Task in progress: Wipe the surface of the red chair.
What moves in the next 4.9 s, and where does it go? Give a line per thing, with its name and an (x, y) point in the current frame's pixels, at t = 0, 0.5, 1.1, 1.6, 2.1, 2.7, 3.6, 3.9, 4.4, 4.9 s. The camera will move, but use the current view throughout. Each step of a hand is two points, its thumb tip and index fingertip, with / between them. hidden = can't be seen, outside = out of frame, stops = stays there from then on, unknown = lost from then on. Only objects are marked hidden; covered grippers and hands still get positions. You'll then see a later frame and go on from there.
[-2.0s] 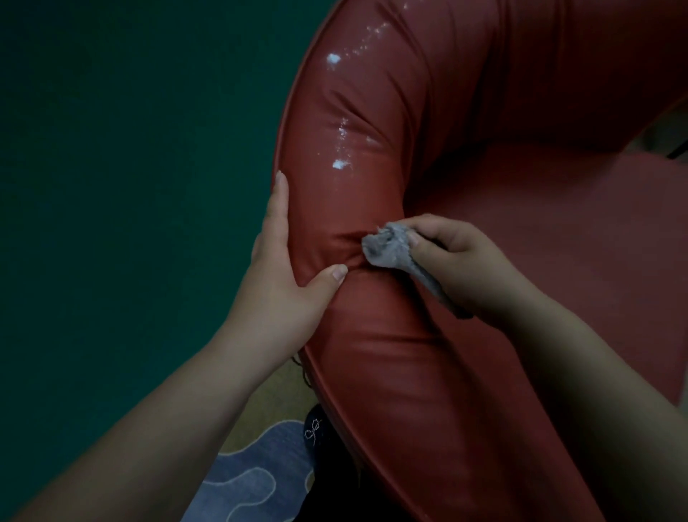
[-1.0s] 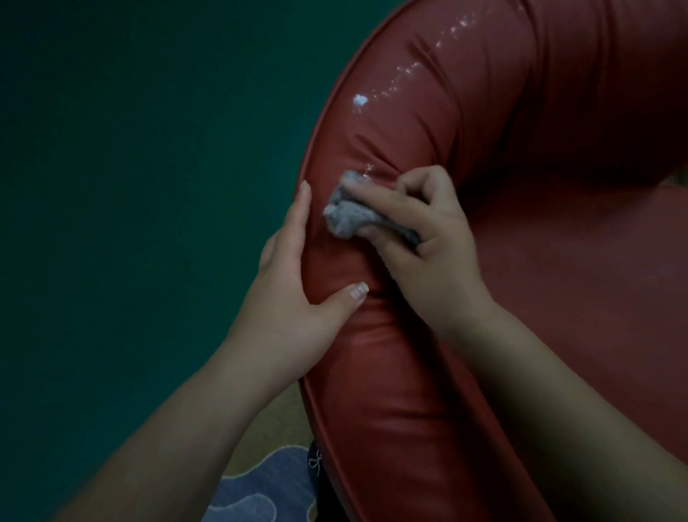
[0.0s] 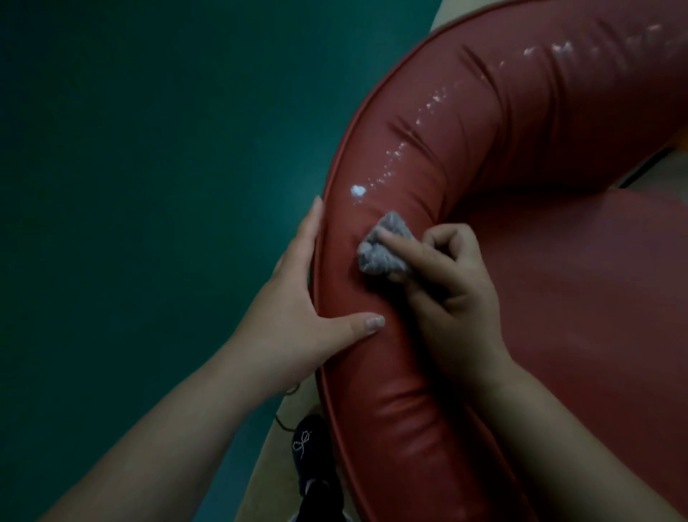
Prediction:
gray cleaning cloth: (384, 250) (336, 202) (402, 165) (395, 132) (399, 118) (420, 114) (437, 128) (449, 83) (448, 90) (466, 89)
left hand: (380, 326)/(320, 196) (371, 295)/(329, 176) (385, 236)/(344, 114) (397, 197)/(361, 84) (391, 162)/(374, 83) (379, 174)/(377, 91) (409, 164)/(370, 79) (411, 154)/(379, 64) (429, 119)/(415, 40) (456, 74)/(455, 25)
right hand: (391, 263)/(389, 218) (350, 210)/(337, 170) (409, 184)/(407, 136) (405, 150)/(404, 105) (412, 134)/(413, 90) (432, 136)/(430, 91) (448, 152)/(451, 106) (462, 108)/(465, 60) (457, 115)/(467, 66) (461, 107)/(482, 69)

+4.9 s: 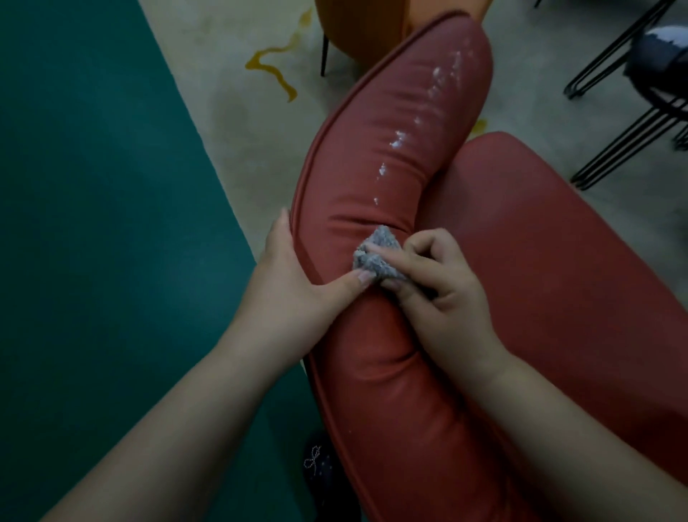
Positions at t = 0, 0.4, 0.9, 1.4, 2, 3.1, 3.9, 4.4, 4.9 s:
gray cleaning cloth: (377, 255) (371, 243) (369, 232) (379, 166) (395, 148) (422, 89) (429, 67) (470, 43) (479, 49)
left hand: (380, 275)/(302, 195) (363, 294)/(317, 196) (373, 277)/(306, 184) (370, 223)/(312, 123) (361, 195)/(342, 102) (399, 123)/(411, 37) (418, 111)/(430, 10) (436, 103)/(452, 3) (450, 93)/outside
right hand: (387, 271)/(378, 230) (382, 254)/(374, 215) (380, 238)/(370, 202) (389, 172)/(389, 135) (398, 161)/(407, 125) (427, 96)/(439, 67) (435, 75)/(445, 43) (468, 52)/(487, 28) (478, 59)/(500, 36)

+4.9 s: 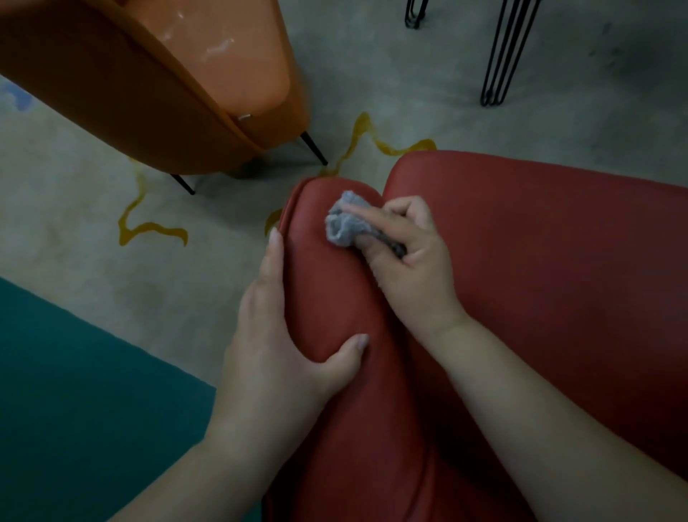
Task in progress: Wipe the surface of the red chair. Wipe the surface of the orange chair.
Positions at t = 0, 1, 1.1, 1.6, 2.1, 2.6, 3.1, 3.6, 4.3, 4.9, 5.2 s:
gray cleaning cloth: (349, 222) (389, 252) (355, 262) (389, 246) (308, 231) (290, 383) outside outside (429, 496) (456, 465) (208, 465)
left hand: (375, 346)/(303, 233) (362, 337)/(283, 226) (359, 331)/(281, 227) (302, 296)/(272, 228) (249, 319)/(276, 270) (346, 503)/(249, 395) outside/(259, 462) (349, 504)/(275, 444) (349, 503)/(276, 445) outside/(229, 462) outside/(64, 447)
right hand: (359, 232)/(361, 191) (382, 265)/(386, 228) (359, 281)/(355, 237) (387, 261)/(389, 226) (316, 250)/(305, 203) (306, 403)/(273, 366) outside/(351, 502) (452, 517)/(435, 495) (456, 505)/(423, 487) (465, 467)/(444, 427) (205, 480)/(194, 412)

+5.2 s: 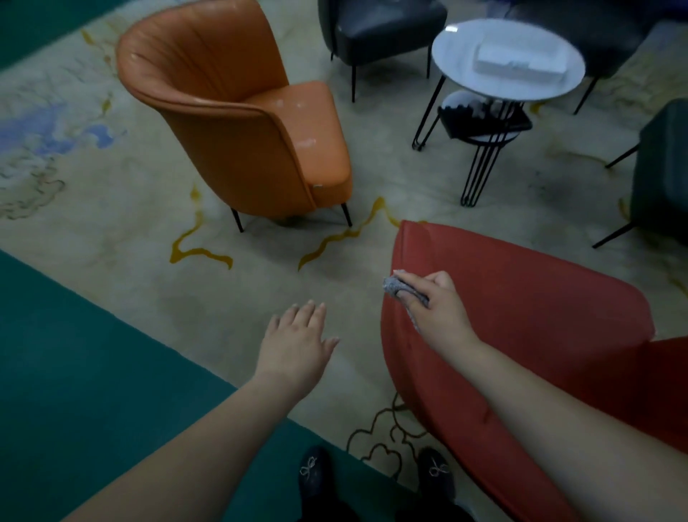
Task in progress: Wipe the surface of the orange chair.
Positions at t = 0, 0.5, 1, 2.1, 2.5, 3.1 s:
gray cleaning cloth: (400, 287) (324, 240) (328, 143) (338, 52) (336, 23) (286, 13)
left hand: (337, 330)/(320, 295) (247, 280)/(241, 257) (260, 180)/(256, 165) (278, 71)/(275, 59) (292, 53)/(283, 45) (260, 45)/(246, 39)
right hand: (399, 291)/(397, 270) (324, 239)/(325, 224) (325, 142)/(327, 133) (334, 50)/(337, 47) (334, 21)/(333, 18) (285, 12)/(281, 10)

